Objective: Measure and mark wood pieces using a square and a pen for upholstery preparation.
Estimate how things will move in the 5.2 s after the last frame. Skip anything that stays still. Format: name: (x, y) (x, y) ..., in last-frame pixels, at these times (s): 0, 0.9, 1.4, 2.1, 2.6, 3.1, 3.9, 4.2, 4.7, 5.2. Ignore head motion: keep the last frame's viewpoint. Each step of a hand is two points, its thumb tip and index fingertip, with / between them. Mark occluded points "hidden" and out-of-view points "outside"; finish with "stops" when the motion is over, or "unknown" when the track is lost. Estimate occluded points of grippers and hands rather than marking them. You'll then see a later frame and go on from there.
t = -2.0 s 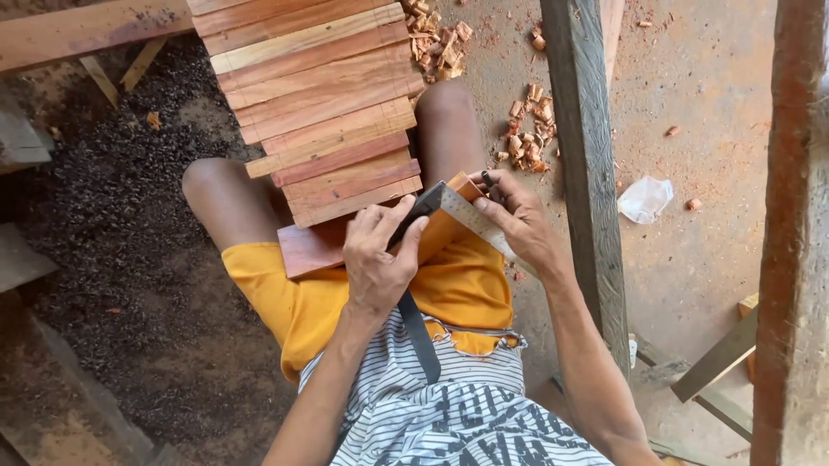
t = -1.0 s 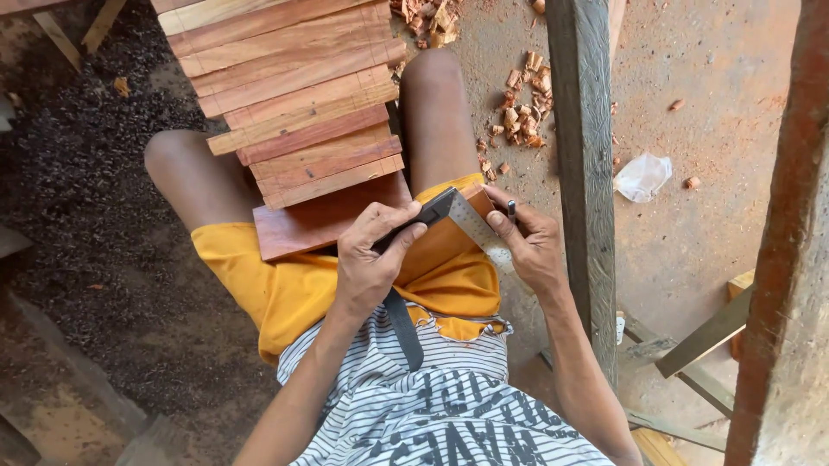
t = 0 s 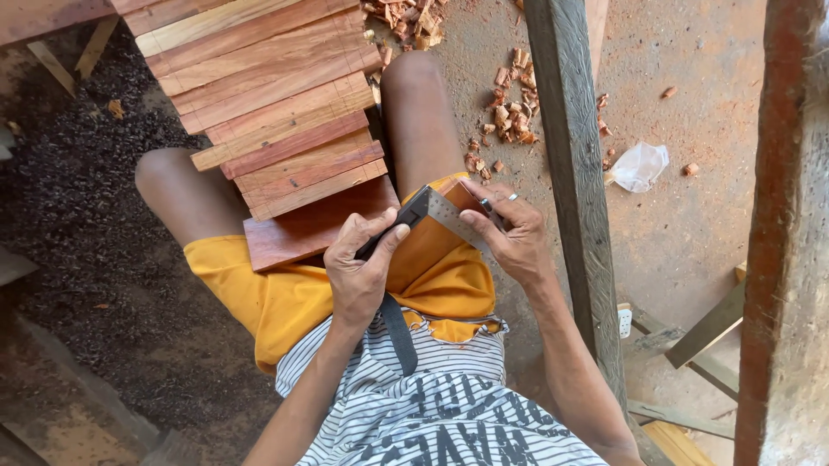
metal try square with black handle: (447, 214) (452, 216) (446, 217) (445, 218) (444, 217) (443, 217) (442, 217) (447, 221) (422, 207) (588, 195)
pen with black cap: (488, 210) (529, 214) (523, 249) (502, 245) (500, 242) (500, 242) (493, 243) (536, 268) (459, 220) (601, 252)
small reddish wood block: (427, 237) (430, 239) (427, 243) (423, 244) (423, 243) (422, 242) (420, 242) (423, 240) (412, 246) (422, 217)
left hand: (405, 231)/(396, 209) (407, 227)/(397, 207) (401, 231)/(392, 212) (400, 232)/(391, 213) (399, 232)/(390, 214) (397, 233)/(390, 214) (396, 233)/(389, 215) (398, 231)/(389, 214) (406, 235)/(400, 219) (415, 248)/(398, 218)
right hand: (467, 214)/(467, 182) (487, 204)/(490, 177) (500, 235)/(501, 227) (473, 233)/(471, 221) (472, 231)/(469, 219) (471, 235)/(467, 220) (467, 235)/(464, 218) (510, 260)/(504, 244) (436, 213)/(438, 177) (570, 244)/(571, 233)

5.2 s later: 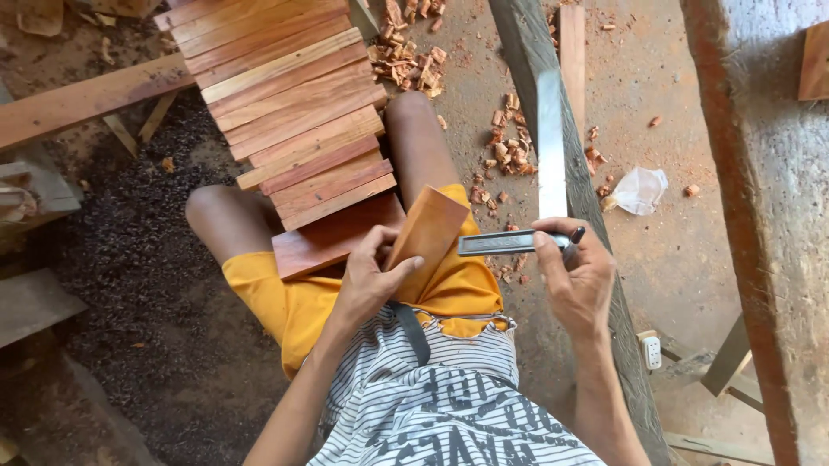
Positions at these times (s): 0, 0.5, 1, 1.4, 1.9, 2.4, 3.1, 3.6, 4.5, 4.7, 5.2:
metal try square with black handle: (552, 194) (443, 151) (343, 140) (354, 125) (350, 121) (349, 113) stops
pen with black cap: (573, 241) hidden hidden hidden hidden (426, 172) (449, 155) (411, 182) (421, 145) (407, 115) hidden
small reddish wood block: (425, 238) (351, 174) (332, 171) stops
left hand: (417, 259)/(402, 236) (379, 204)/(345, 175) (392, 254)/(365, 201) (369, 221)/(380, 187) stops
right hand: (544, 236)/(545, 229) (474, 226)/(472, 223) (386, 199)/(386, 198) (386, 192)/(383, 194) (385, 190)/(380, 192) (403, 178)/(395, 183) (433, 154)/(437, 166) (388, 185)/(380, 188) (404, 136)/(408, 149) (387, 109)/(385, 121) (399, 175)/(406, 193)

